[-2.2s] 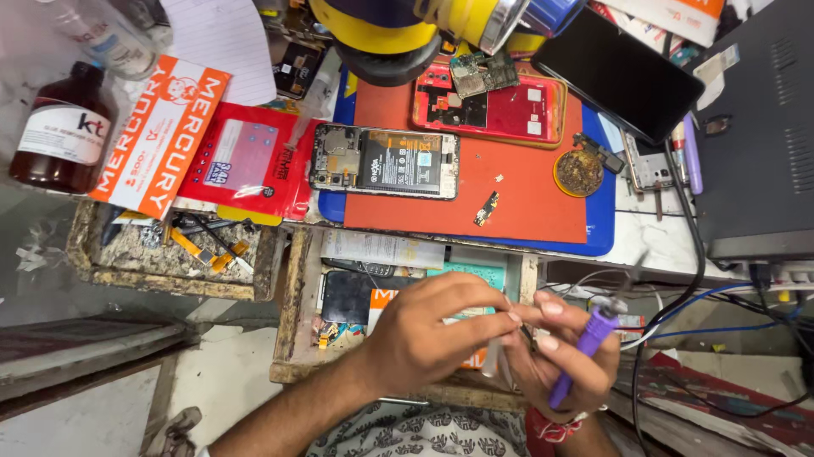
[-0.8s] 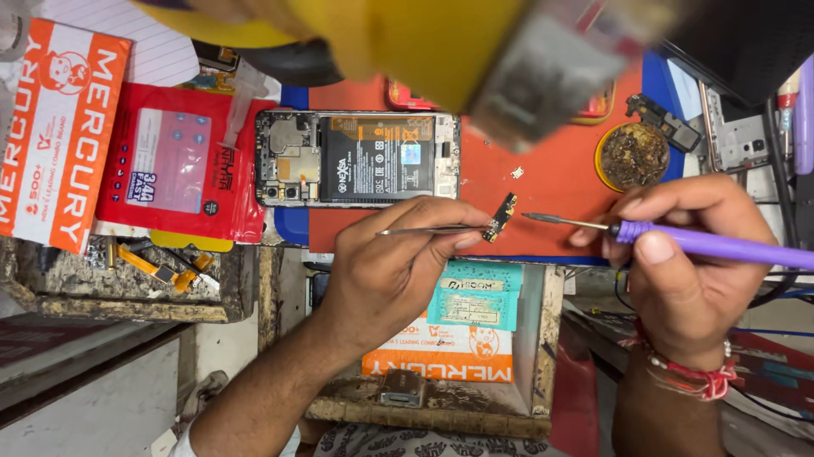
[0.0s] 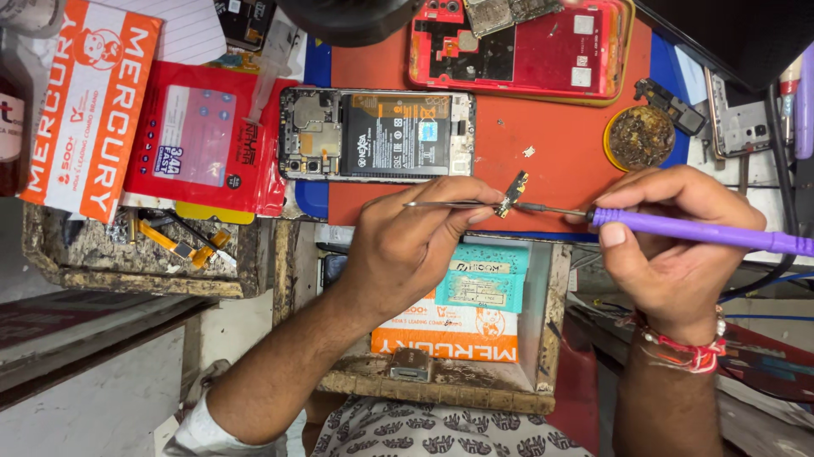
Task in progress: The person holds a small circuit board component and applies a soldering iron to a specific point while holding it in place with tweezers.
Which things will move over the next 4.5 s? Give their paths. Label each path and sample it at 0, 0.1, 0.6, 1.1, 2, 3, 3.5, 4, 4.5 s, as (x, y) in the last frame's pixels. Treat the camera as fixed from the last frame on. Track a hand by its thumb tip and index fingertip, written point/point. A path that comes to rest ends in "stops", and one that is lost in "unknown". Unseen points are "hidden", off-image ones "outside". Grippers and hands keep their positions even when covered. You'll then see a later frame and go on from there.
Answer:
purple soldering iron: (661, 225) (660, 225) (657, 224) (650, 224) (644, 221) stops
right hand: (610, 216)/(618, 203) (609, 212)/(616, 202) (603, 212)/(613, 203) (598, 213)/(609, 203) (595, 205)/(608, 202) stops

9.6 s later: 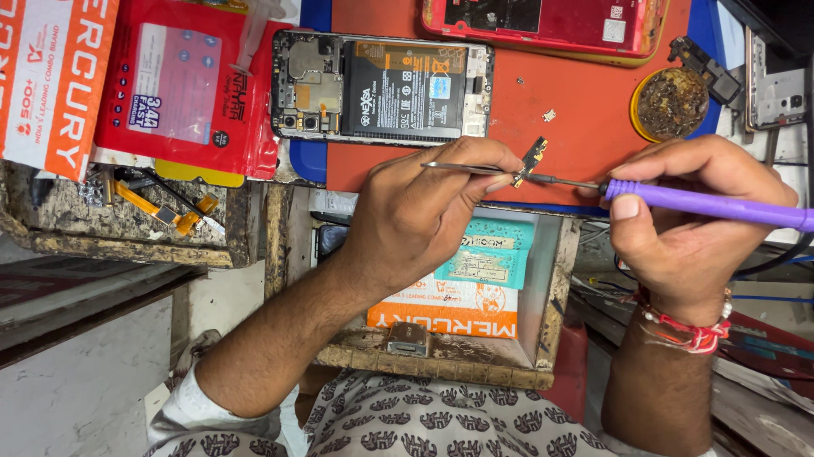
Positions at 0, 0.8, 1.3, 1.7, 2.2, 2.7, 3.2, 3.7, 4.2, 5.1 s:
purple soldering iron: (674, 199) (675, 201) (703, 176) (658, 209) (660, 212) (660, 206) (656, 203) (649, 202) (661, 203) (675, 215)
right hand: (621, 183)/(636, 180) (622, 182)/(637, 179) (664, 147)/(678, 152) (614, 169)/(644, 164) (615, 168)/(642, 166) (617, 163)/(644, 164) (616, 162)/(644, 160) (608, 165)/(637, 163) (626, 169)/(653, 166) (648, 188)/(643, 200)

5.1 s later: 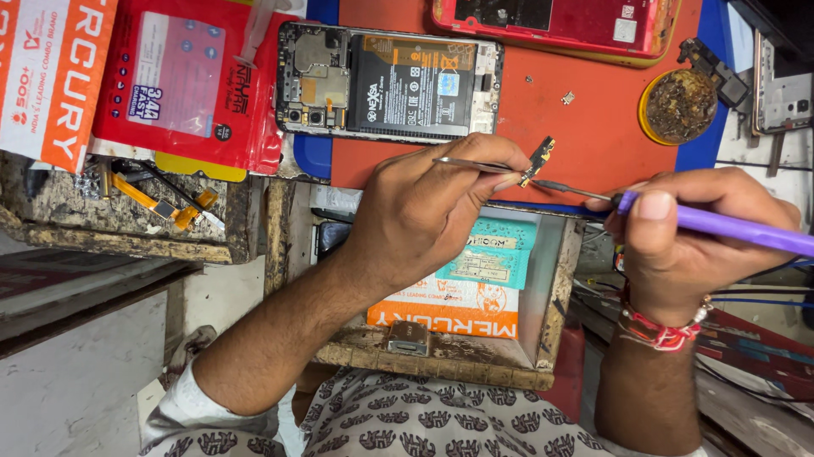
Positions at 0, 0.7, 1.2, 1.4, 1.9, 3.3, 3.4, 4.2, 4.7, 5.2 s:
right hand: (659, 189)/(651, 201) (636, 184)/(637, 196) stops

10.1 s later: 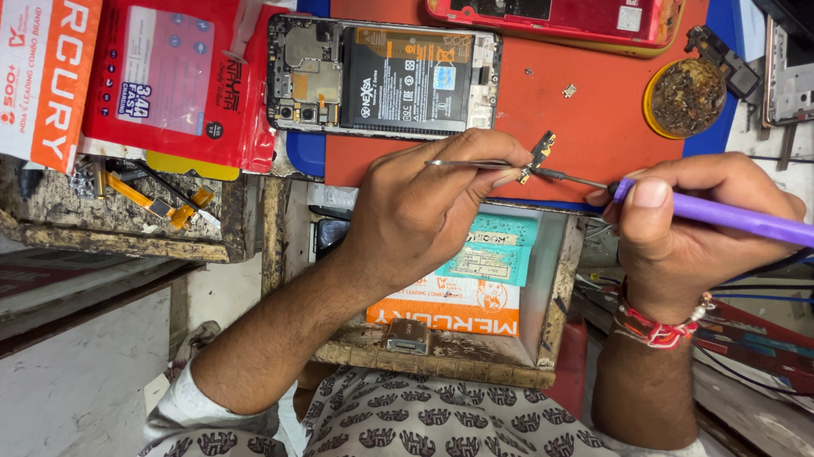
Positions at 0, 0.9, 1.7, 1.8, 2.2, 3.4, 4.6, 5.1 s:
left hand: (502, 173)/(509, 160) (503, 174)/(508, 161) (504, 173)/(510, 160) (505, 172)/(511, 159) (503, 172)/(511, 159) (505, 172)/(508, 158) (507, 169)/(498, 165) (507, 169)/(493, 169)

